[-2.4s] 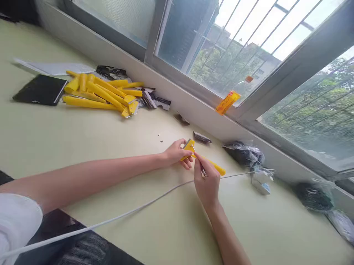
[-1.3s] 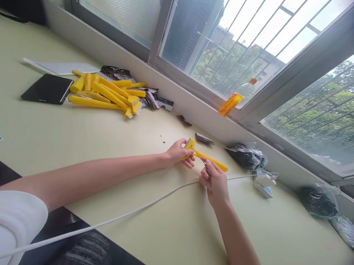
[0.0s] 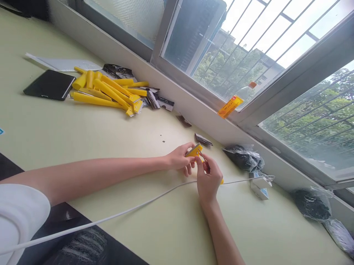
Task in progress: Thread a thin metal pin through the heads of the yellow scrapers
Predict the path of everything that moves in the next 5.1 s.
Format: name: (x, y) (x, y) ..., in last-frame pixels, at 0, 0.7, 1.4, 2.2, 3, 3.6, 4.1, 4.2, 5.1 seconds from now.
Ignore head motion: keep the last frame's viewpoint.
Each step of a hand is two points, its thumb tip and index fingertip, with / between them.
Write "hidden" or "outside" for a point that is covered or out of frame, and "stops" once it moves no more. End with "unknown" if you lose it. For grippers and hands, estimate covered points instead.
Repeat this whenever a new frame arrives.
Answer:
yellow scraper: (196, 152) (198, 153) (200, 155) (201, 156) (201, 157) (202, 158) (199, 151) (197, 148) (198, 147)
small screwdriver with thin metal shaft: (205, 163) (208, 165) (212, 163) (214, 162) (214, 163) (215, 164) (216, 161) (208, 159) (198, 156)
left hand: (203, 159)/(196, 155) (202, 162)/(199, 158) (202, 163)/(201, 159) (199, 163)/(202, 160) (200, 164)/(203, 161) (199, 164)/(205, 160) (197, 155)/(199, 150) (194, 150)/(196, 145) (191, 149)/(198, 143)
right hand: (200, 159)/(199, 156) (202, 159)/(200, 157) (203, 157)/(203, 158) (203, 157)/(204, 159) (204, 158)/(205, 155) (203, 159)/(205, 157) (210, 161)/(207, 155) (203, 161)/(200, 155) (198, 162)/(196, 161)

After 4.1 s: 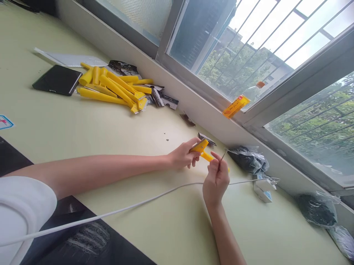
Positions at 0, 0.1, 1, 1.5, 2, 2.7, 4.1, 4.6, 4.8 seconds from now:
yellow scraper: (202, 150) (201, 147) (202, 146) (202, 145) (202, 144) (201, 144) (200, 143) stops
small screwdriver with thin metal shaft: (221, 160) (212, 158) (202, 155) (202, 155) (202, 154) (202, 155) (203, 160) (205, 158) (201, 155)
left hand: (201, 154)/(203, 149) (198, 149)/(200, 144) (194, 148)/(202, 142) (195, 147)/(201, 142) (193, 145)/(201, 141) (190, 146)/(201, 140) stops
right hand: (214, 161)/(211, 154) (207, 160)/(204, 154) (201, 161)/(200, 160) (202, 161)/(199, 160) (201, 159)/(200, 159) (206, 158)/(203, 155) (199, 161)/(202, 159) (204, 161)/(203, 157) (203, 159)/(198, 159)

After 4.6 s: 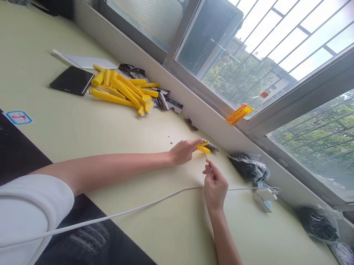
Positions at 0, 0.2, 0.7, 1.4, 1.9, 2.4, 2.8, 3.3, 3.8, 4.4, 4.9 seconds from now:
left hand: (192, 149)/(202, 146) (191, 149)/(202, 146) (191, 149)/(202, 145) (192, 148)/(201, 145) (192, 149)/(203, 146) (191, 149)/(202, 145) (190, 151)/(202, 148) (190, 151)/(202, 150) (192, 153)/(201, 153) (191, 152)/(198, 154) (194, 150)/(205, 146)
right hand: (207, 166)/(206, 162) (206, 165)/(201, 164) (205, 164)/(202, 170) (202, 165)/(203, 168) (205, 163)/(199, 168) (206, 164)/(203, 170) (208, 161)/(201, 168) (208, 162)/(204, 167) (206, 162)/(207, 173) (208, 164)/(205, 164) (203, 163)/(203, 161)

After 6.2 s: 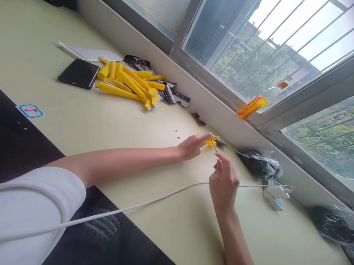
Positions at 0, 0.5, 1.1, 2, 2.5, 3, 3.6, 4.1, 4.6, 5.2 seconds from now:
yellow scraper: (212, 141) (213, 141) (217, 143) (215, 144) (216, 149) (217, 143) (215, 147) (205, 136) (193, 122) (181, 108)
small screwdriver with thin metal shaft: (217, 155) (212, 157) (215, 157) (214, 155) (216, 158) (216, 160) (213, 159) (213, 155) (204, 159) (183, 128)
left hand: (200, 145)/(210, 144) (198, 146)/(210, 144) (198, 147)/(212, 148) (199, 150)/(208, 150) (199, 155)/(208, 152) (202, 149)/(205, 150) (207, 150)/(207, 148) (202, 142)/(201, 137) unknown
right hand: (221, 165)/(214, 157) (214, 159)/(215, 160) (217, 159)/(213, 164) (217, 156)/(213, 160) (215, 158)/(210, 159) (220, 160)/(216, 159) (211, 160)/(211, 156) (212, 160)/(211, 154) (199, 161)/(198, 160) (178, 128)/(179, 129)

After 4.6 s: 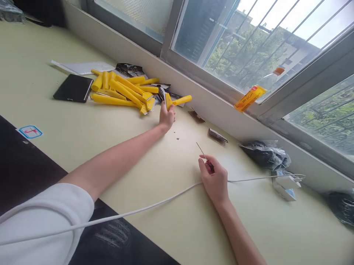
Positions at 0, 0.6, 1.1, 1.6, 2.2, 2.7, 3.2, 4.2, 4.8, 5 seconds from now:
yellow scraper: (191, 122) (177, 109) (181, 109) (181, 109) (182, 109) (186, 116) (189, 117) (190, 117) (201, 127) (200, 127)
small screwdriver with thin metal shaft: (206, 158) (181, 129) (176, 132) (176, 131) (179, 133) (197, 129) (198, 129) (198, 129) (204, 132) (204, 131)
right hand: (200, 161)/(199, 160) (176, 130)/(177, 130) (175, 133)/(173, 135) (175, 133)/(174, 136) (179, 135)/(177, 136) (192, 128)/(191, 131) (194, 128)/(192, 131) (193, 127)/(195, 133) (197, 131)/(197, 134) (196, 132)/(198, 136)

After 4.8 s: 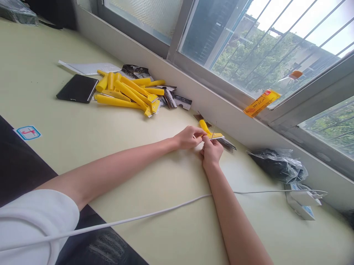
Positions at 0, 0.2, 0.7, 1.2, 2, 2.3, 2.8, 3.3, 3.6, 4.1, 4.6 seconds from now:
yellow scraper: (208, 132) (207, 132) (205, 129) (196, 120) (204, 127) (209, 131) (210, 132) (211, 132) (210, 132) (210, 133) (205, 127)
small screwdriver with thin metal shaft: (212, 138) (212, 137) (206, 134) (194, 140) (208, 138) (212, 137) (211, 137) (209, 137) (212, 137) (211, 137) (207, 132)
left hand: (202, 140)/(208, 140) (201, 144)/(207, 143) (200, 136)/(196, 140) (191, 122)/(188, 124) (193, 129)/(195, 127) (199, 138)/(200, 137) (201, 139)/(201, 138) (200, 139)/(202, 139) (200, 139)/(202, 139) (202, 139)/(202, 139) (195, 131)/(196, 130)
right hand: (203, 136)/(203, 140) (203, 136)/(204, 141) (202, 133)/(200, 139) (187, 140)/(186, 141) (198, 135)/(197, 139) (203, 134)/(202, 138) (202, 134)/(202, 139) (203, 135)/(202, 141) (203, 134)/(207, 140) (202, 134)/(206, 141) (208, 134)/(202, 136)

